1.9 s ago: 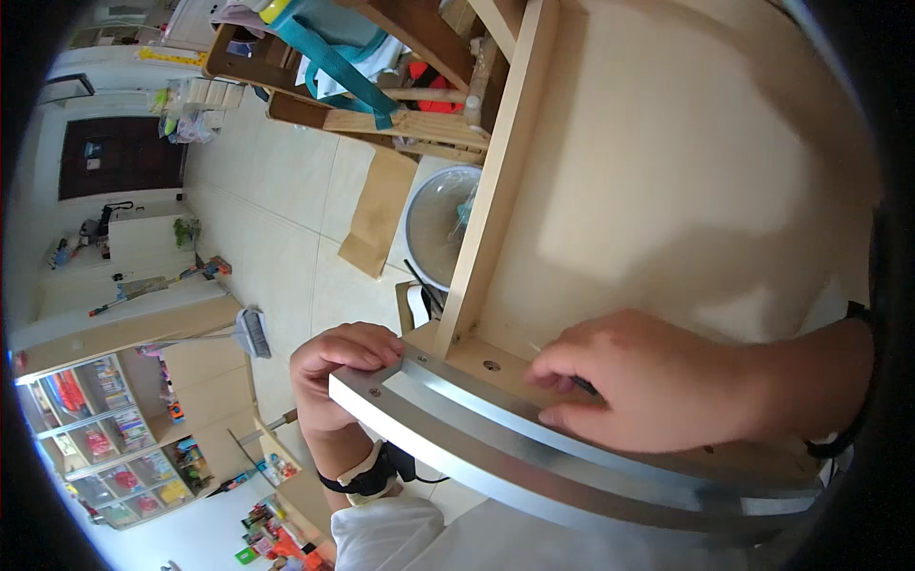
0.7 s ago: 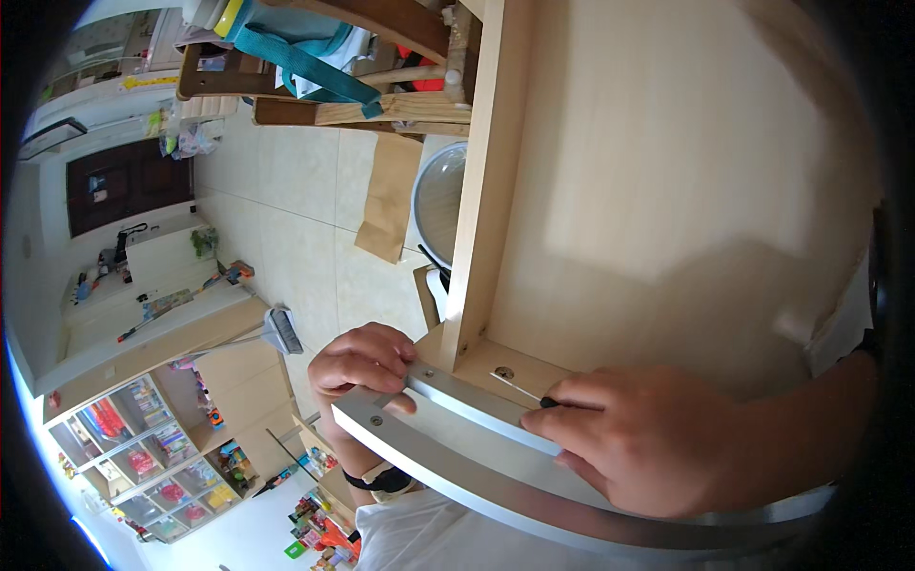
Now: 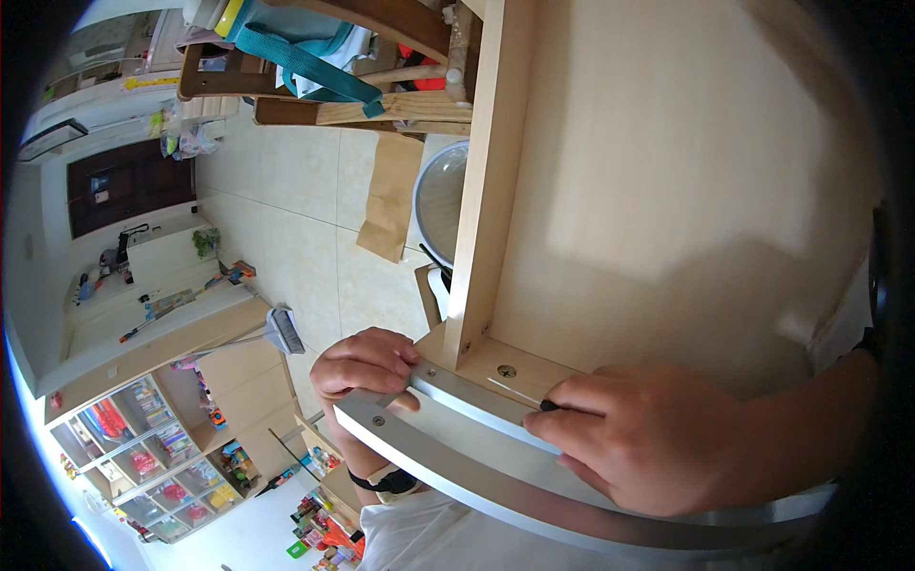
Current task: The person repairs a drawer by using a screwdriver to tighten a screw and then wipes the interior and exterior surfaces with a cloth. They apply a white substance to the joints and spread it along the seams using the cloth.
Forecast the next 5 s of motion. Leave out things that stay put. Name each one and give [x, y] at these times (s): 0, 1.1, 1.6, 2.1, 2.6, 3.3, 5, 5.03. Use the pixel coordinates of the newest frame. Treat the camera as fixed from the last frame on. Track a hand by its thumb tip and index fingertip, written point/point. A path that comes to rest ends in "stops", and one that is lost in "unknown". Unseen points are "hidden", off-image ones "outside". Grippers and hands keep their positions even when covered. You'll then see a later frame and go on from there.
small black-handled screwdriver: [543, 404] [556, 367] hidden hidden hidden hidden hidden hidden
wooden drawer with silver-framed front: [686, 243] [681, 259] [685, 252] [688, 252] [685, 248] [693, 234] [787, 169] [783, 159]
left hand: [424, 412]/[402, 386] [410, 399]/[406, 380] [388, 403]/[401, 387] [388, 407]/[401, 385] [395, 409]/[404, 386] [397, 397]/[405, 373] [805, 419]/[839, 401] [811, 410]/[845, 388]
right hand: [567, 463]/[542, 434] [580, 416]/[574, 394] [542, 333]/[568, 329] [529, 332]/[552, 328] [533, 341]/[558, 334] [536, 332]/[550, 328] unknown

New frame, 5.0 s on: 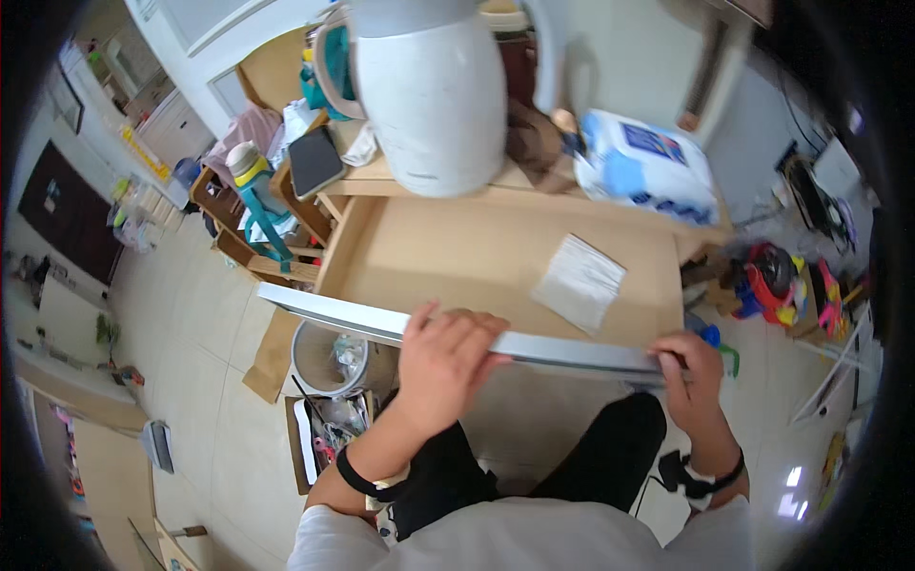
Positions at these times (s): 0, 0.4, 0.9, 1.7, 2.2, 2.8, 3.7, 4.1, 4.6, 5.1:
small black-handled screwdriver: [681, 365] [666, 344] [644, 372] [544, 466] [215, 490] [156, 479] [131, 425] hidden hidden hidden
wooden drawer with silver-framed front: [500, 278] [485, 295] [492, 294] [482, 260] stops
left hand: [502, 361]/[501, 328] [517, 372]/[521, 325] [366, 475]/[361, 445] outside outside [210, 567]/[216, 561] [171, 559]/[177, 551] unknown
right hand: [664, 357]/[660, 352] [672, 345]/[666, 343] [646, 326]/[637, 330] [568, 408]/[565, 390] [275, 469]/[282, 459] [201, 472]/[208, 468] [163, 417]/[172, 413] unknown

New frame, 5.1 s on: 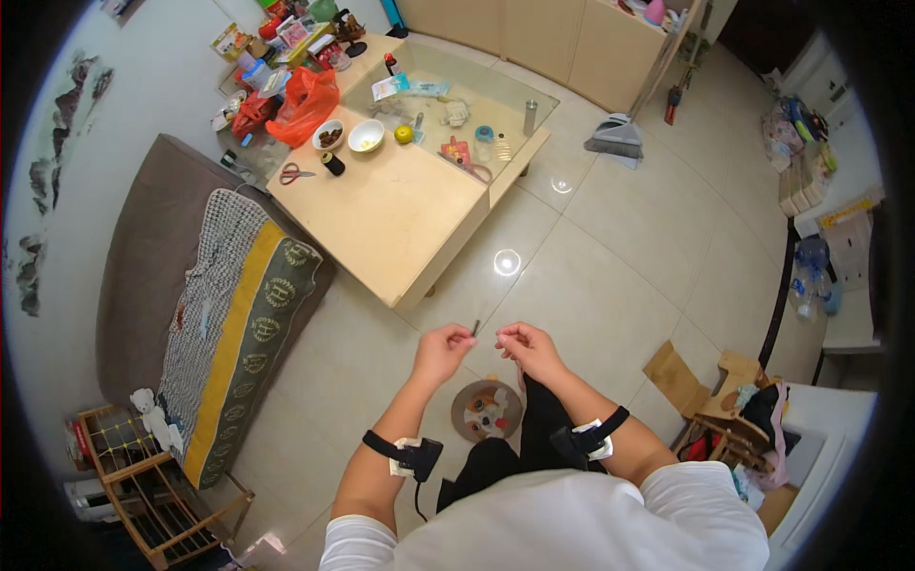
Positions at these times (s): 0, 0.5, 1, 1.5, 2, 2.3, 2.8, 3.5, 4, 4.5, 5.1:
small black-handled screwdriver: [476, 327] [416, 231] [418, 234] [418, 234] [418, 234] [418, 234] [418, 234] hidden hidden hidden hidden
wooden drawer with silver-framed front: [637, 562] [637, 562] [637, 562] [637, 562] [637, 562] [637, 562] [637, 562] [637, 562] [614, 566] [612, 567] outside
left hand: [472, 340]/[468, 335] [419, 247]/[415, 252] [417, 258]/[408, 259] [474, 381]/[473, 375] [541, 399]/[541, 394] [629, 436]/[630, 431] [651, 498]/[650, 492] [652, 546]/[652, 543] outside outside outside
right hand: [501, 338]/[498, 335] [551, 292]/[549, 292] [553, 301]/[551, 300] [612, 385]/[609, 380] [668, 493]/[670, 486] [655, 563]/[656, 559] outside outside outside stops

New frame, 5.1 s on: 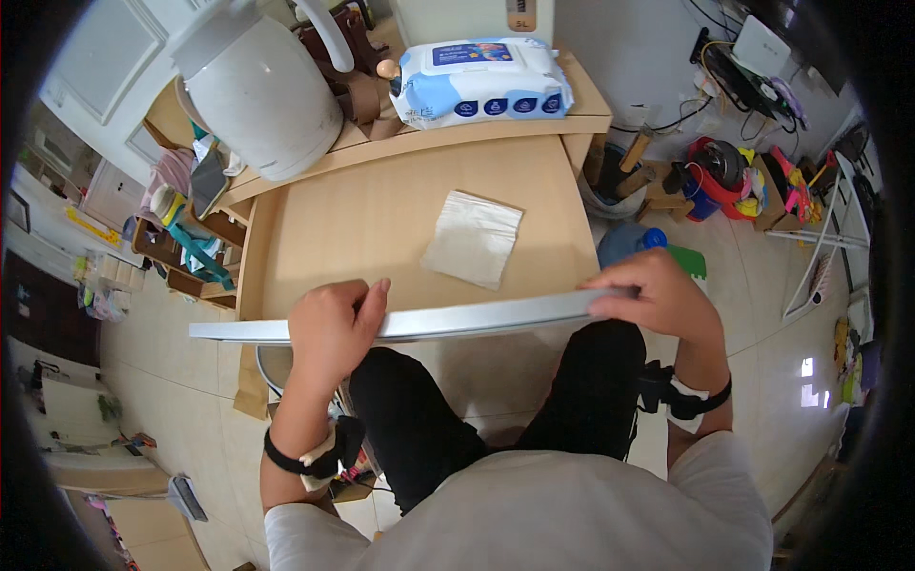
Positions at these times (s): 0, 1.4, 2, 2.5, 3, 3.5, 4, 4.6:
white wiping cloth: [473, 240] [473, 240] [473, 240] [473, 240] [473, 240] [473, 240] [475, 287] [483, 289]
wooden drawer with silver-framed front: [417, 243] [420, 263] [396, 267] [396, 267] [396, 267] [396, 267] [419, 267] [438, 248]
left hand: [383, 286]/[361, 315] [284, 352]/[286, 283] [258, 252]/[279, 223] [199, 283]/[217, 249] [143, 222]/[171, 190] [404, 220]/[398, 210] [501, 286]/[509, 259] [470, 338]/[518, 312]
right hand: [593, 314]/[589, 297] [611, 347]/[623, 354] [478, 504]/[450, 472] [344, 550]/[354, 544] [254, 470]/[247, 465] [459, 482]/[428, 449] [592, 355]/[603, 348] [608, 331]/[592, 283]

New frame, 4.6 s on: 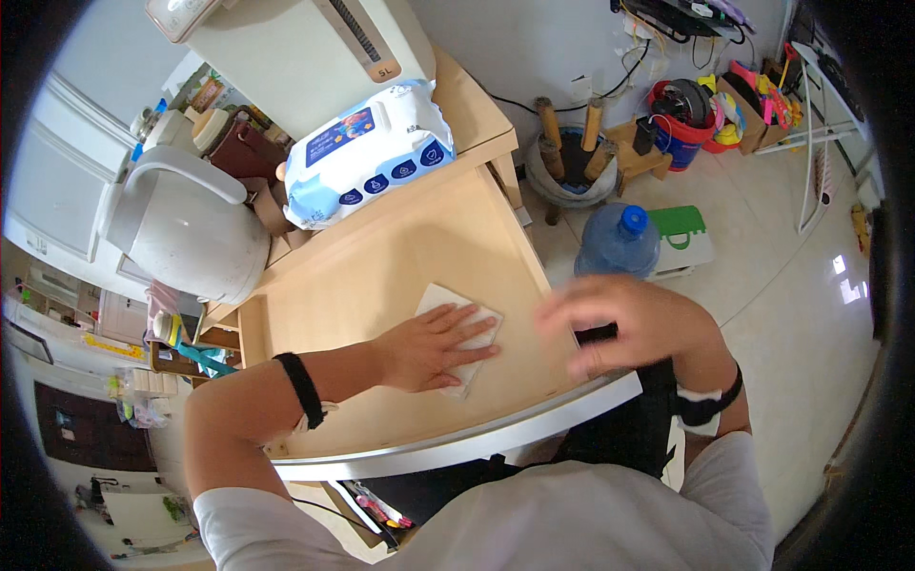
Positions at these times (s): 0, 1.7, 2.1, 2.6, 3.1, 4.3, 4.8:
white wiping cloth: [457, 337] [516, 356] [437, 275] [428, 329] [420, 328] [396, 392] [366, 406]
wooden drawer with silver-framed front: [400, 314] [416, 321] [418, 322] [419, 321] [410, 324] [409, 341] [397, 349]
left hand: [456, 387]/[495, 352] [502, 412]/[551, 384] [451, 312]/[466, 253] [434, 370]/[459, 316] [419, 362]/[446, 319] [382, 421]/[410, 397] [359, 441]/[363, 437]
right hand: [569, 367]/[540, 322] [541, 295]/[511, 234] [546, 295]/[514, 236] [545, 295]/[516, 246] [548, 297]/[513, 248] [562, 290]/[530, 244] [524, 457]/[486, 420]

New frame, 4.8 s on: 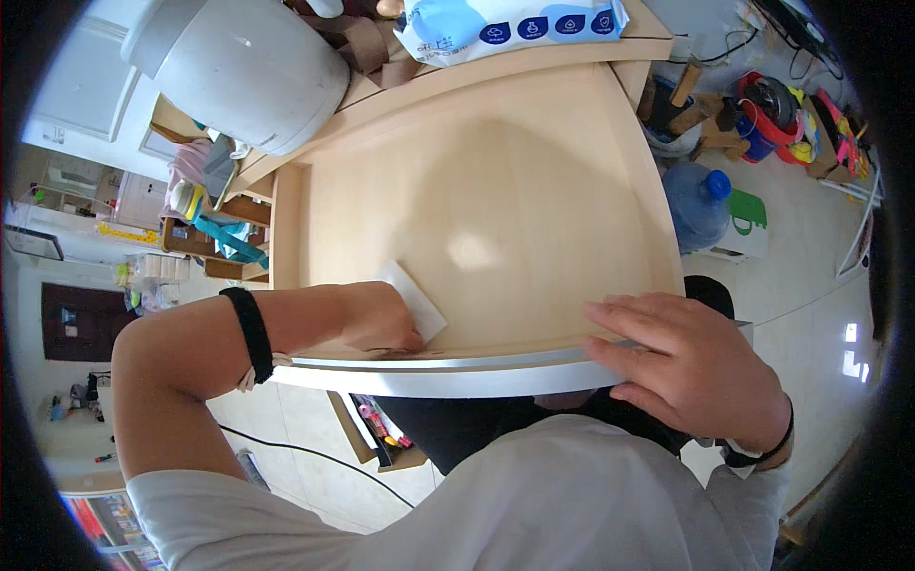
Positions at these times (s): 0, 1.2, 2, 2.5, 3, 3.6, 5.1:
white wiping cloth: [410, 307] [314, 179] [314, 337] [548, 307] [594, 236] [502, 299] [493, 318]
wooden drawer with silver-framed front: [472, 243] [465, 242] [470, 241] [488, 219] [502, 224] [494, 226] [468, 221]
left hand: [395, 347]/[400, 343] [305, 198]/[309, 185] [308, 355]/[312, 351] [524, 326]/[530, 322] [603, 236]/[608, 232] [505, 299]/[504, 291] [484, 340]/[494, 335]
right hand: [623, 400]/[599, 346] [628, 410]/[611, 361] [621, 392]/[615, 349] [617, 401]/[596, 354] [684, 389]/[665, 349] [682, 383]/[668, 336] [681, 345]/[686, 276]

